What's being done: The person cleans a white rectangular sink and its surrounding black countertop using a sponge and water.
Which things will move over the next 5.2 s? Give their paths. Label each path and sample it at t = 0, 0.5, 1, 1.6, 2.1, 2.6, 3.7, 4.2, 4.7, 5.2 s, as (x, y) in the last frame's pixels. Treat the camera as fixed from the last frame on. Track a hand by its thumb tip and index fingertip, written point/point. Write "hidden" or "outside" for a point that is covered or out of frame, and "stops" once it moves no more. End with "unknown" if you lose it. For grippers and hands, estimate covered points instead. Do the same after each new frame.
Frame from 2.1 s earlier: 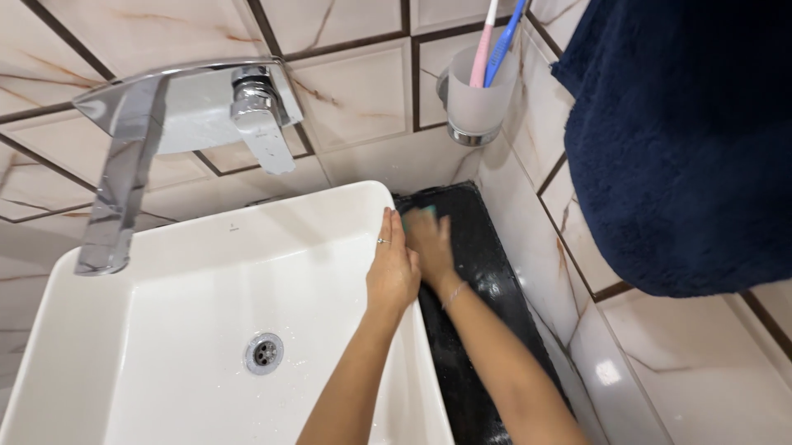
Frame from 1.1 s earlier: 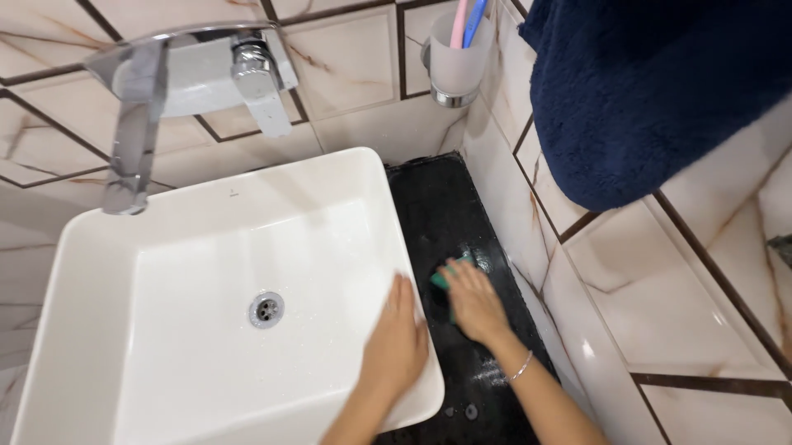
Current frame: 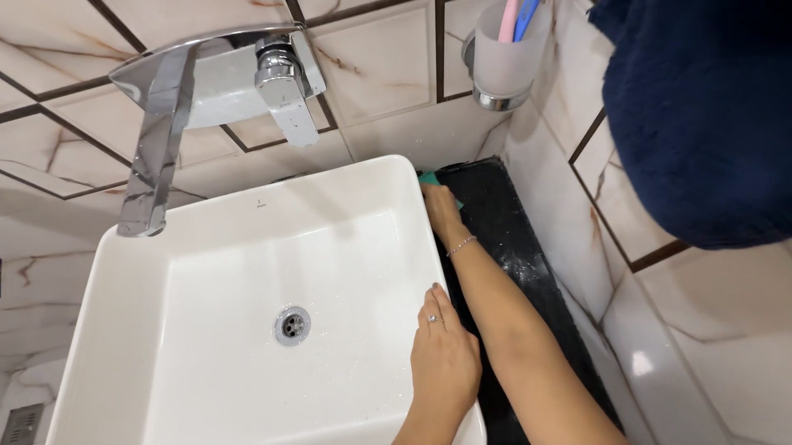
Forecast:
green sponge cloth: (434, 187) (500, 239) (494, 275) (486, 341) (524, 375) (522, 345) (490, 315) (517, 365) (524, 344) (461, 444)
left hand: (461, 333)/(434, 289) (457, 332)/(430, 287) (457, 335)/(428, 287) (462, 332)/(430, 286) (470, 390)/(445, 339) (478, 409)/(451, 356) (479, 407)/(454, 354) (474, 405)/(447, 353) (472, 407)/(446, 356) (437, 417)/(421, 362)
right hand: (420, 195)/(415, 187) (494, 239)/(512, 224) (481, 279)/(488, 256) (486, 337)/(490, 328) (511, 375)/(522, 362) (496, 371)/(505, 342) (486, 321)/(490, 313) (487, 395)/(476, 359) (525, 359)/(528, 326) outside/(470, 430)

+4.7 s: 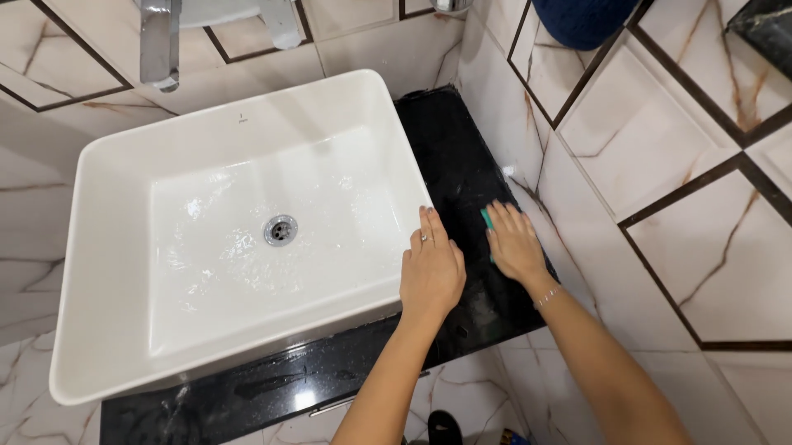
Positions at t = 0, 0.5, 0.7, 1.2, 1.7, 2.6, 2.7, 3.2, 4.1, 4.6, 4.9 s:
green sponge cloth: (489, 219) (442, 295) (415, 312) (406, 314) (397, 316) (469, 298) (430, 300) (318, 348) (319, 344) (528, 287) (459, 308)
left hand: (451, 245)/(428, 210) (425, 243)/(409, 208) (369, 263)/(358, 226) (229, 329)/(233, 301) (255, 320)/(258, 302) (259, 319)/(262, 302) (259, 319)/(261, 302) (262, 319)/(258, 296) (264, 315)/(259, 294) (383, 330)/(366, 297) (415, 312)/(404, 279)
right hand: (490, 230)/(491, 204) (430, 305)/(449, 284) (408, 318)/(422, 307) (285, 355)/(296, 354) (388, 308)/(401, 304) (457, 294)/(466, 290) (429, 301)/(437, 304) (314, 359)/(315, 345) (314, 348)/(318, 335) (515, 287)/(523, 272) (432, 331)/(450, 304)

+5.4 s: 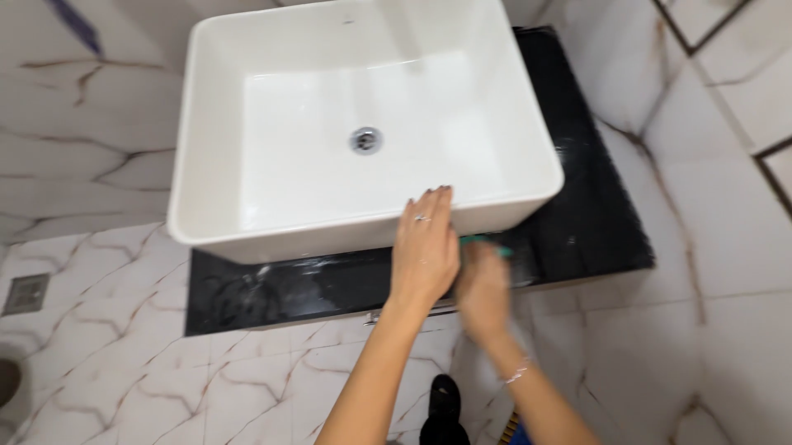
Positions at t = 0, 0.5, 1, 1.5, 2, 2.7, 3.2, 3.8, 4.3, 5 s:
green sponge cloth: (483, 246) (242, 262) (232, 271) (205, 269) (195, 223) (180, 216) (202, 236) (180, 284) (216, 194) (205, 112)
left hand: (447, 227)/(445, 189) (186, 271)/(182, 232) (151, 302)/(152, 270) (192, 280)/(210, 268) (181, 223)/(204, 217) (176, 216)/(201, 212) (170, 225)/(199, 222) (173, 236)/(202, 231) (150, 234)/(181, 230) (128, 201)/(170, 201)
right hand: (465, 269)/(467, 246) (232, 306)/(218, 270) (223, 270)/(241, 271) (211, 292)/(200, 264) (193, 241)/(196, 212) (176, 237)/(179, 208) (194, 232)/(209, 242) (171, 306)/(177, 271) (212, 209)/(220, 184) (196, 146)/(203, 132)

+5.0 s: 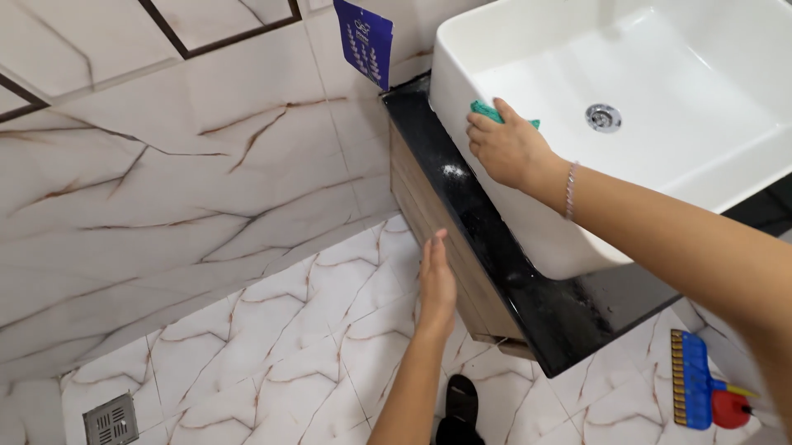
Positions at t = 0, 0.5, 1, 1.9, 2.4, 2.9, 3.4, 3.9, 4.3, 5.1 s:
green sponge cloth: (495, 116) (547, 192) (469, 95) (472, 139) (476, 197) (441, 173) (441, 169) (440, 166) (440, 163) (419, 117)
left hand: (433, 237)/(443, 228) (429, 206)/(441, 193) (418, 215)/(427, 207) (418, 180)/(426, 172) (414, 186)/(422, 179) (407, 186)/(420, 186) (397, 179)/(412, 183) (375, 177)/(392, 178) (379, 180)/(397, 183) (385, 158)/(396, 158)
right hand: (486, 156)/(476, 142) (527, 240)/(543, 238) (476, 147)/(458, 121) (484, 179)/(474, 165) (498, 193)/(470, 178) (446, 177)/(454, 171) (440, 182)/(451, 193) (433, 160)/(437, 150) (432, 185)/(435, 161) (406, 128)/(403, 115)

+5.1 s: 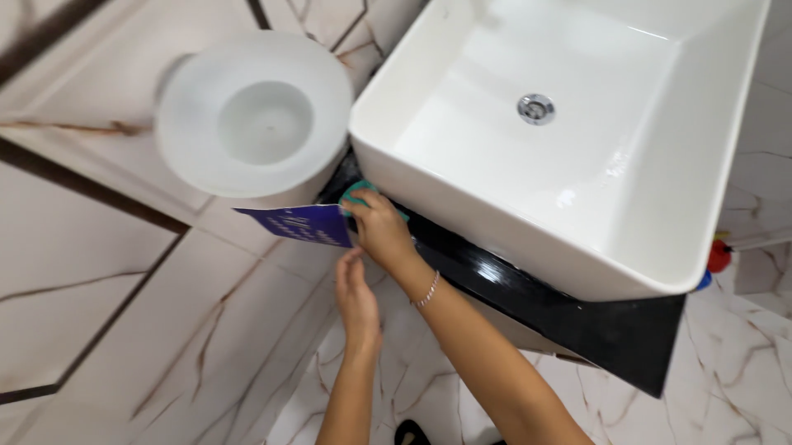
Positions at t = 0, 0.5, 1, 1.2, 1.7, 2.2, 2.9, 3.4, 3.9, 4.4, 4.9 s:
green sponge cloth: (361, 195) (561, 311) (465, 253) (525, 303) (560, 316) (674, 268) (565, 336) (412, 167) (558, 213) (619, 251) (636, 196)
left hand: (354, 260)/(361, 248) (394, 269)/(411, 258) (366, 289)/(379, 277) (381, 287)/(392, 276) (507, 274)/(508, 259) (523, 282)/(525, 271) (499, 282)/(502, 267) (382, 309)/(390, 296) (387, 302)/(401, 293) (620, 218)/(619, 210) (629, 183)/(606, 183)
right hand: (354, 213)/(344, 203) (544, 323)/(546, 308) (402, 244)/(415, 254) (513, 316)/(520, 291) (556, 348)/(548, 311) (628, 291)/(639, 261) (546, 336)/(573, 339) (414, 212)/(383, 186) (537, 265)/(533, 222) (610, 257)/(626, 261) (641, 171)/(637, 184)

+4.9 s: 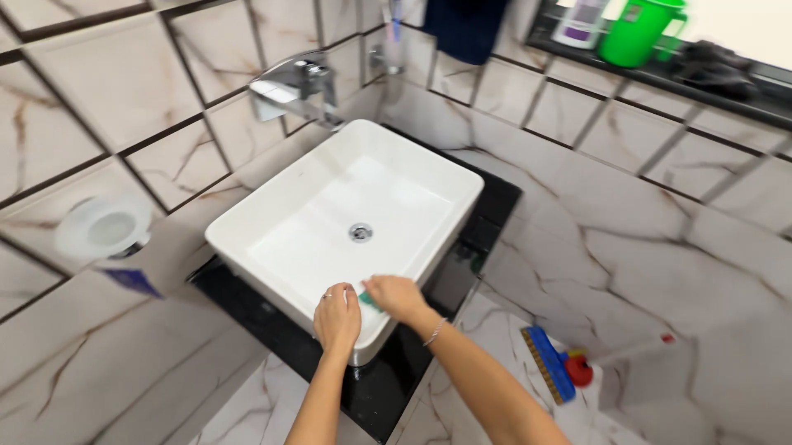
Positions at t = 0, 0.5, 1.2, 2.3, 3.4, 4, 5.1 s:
green sponge cloth: (369, 298) (380, 300) (384, 252) (328, 223) (366, 217) (357, 237) (400, 263)
left hand: (348, 289)/(347, 288) (344, 288)/(344, 290) (334, 280)/(337, 277) (346, 278)/(346, 275) (371, 263)/(366, 262) (371, 262)/(369, 265) (367, 269)/(365, 273)
right hand: (366, 283)/(376, 291) (383, 296)/(384, 298) (403, 259)/(380, 252) (335, 220)/(339, 219) (372, 222)/(367, 221) (366, 233)/(364, 229) (400, 263)/(404, 267)

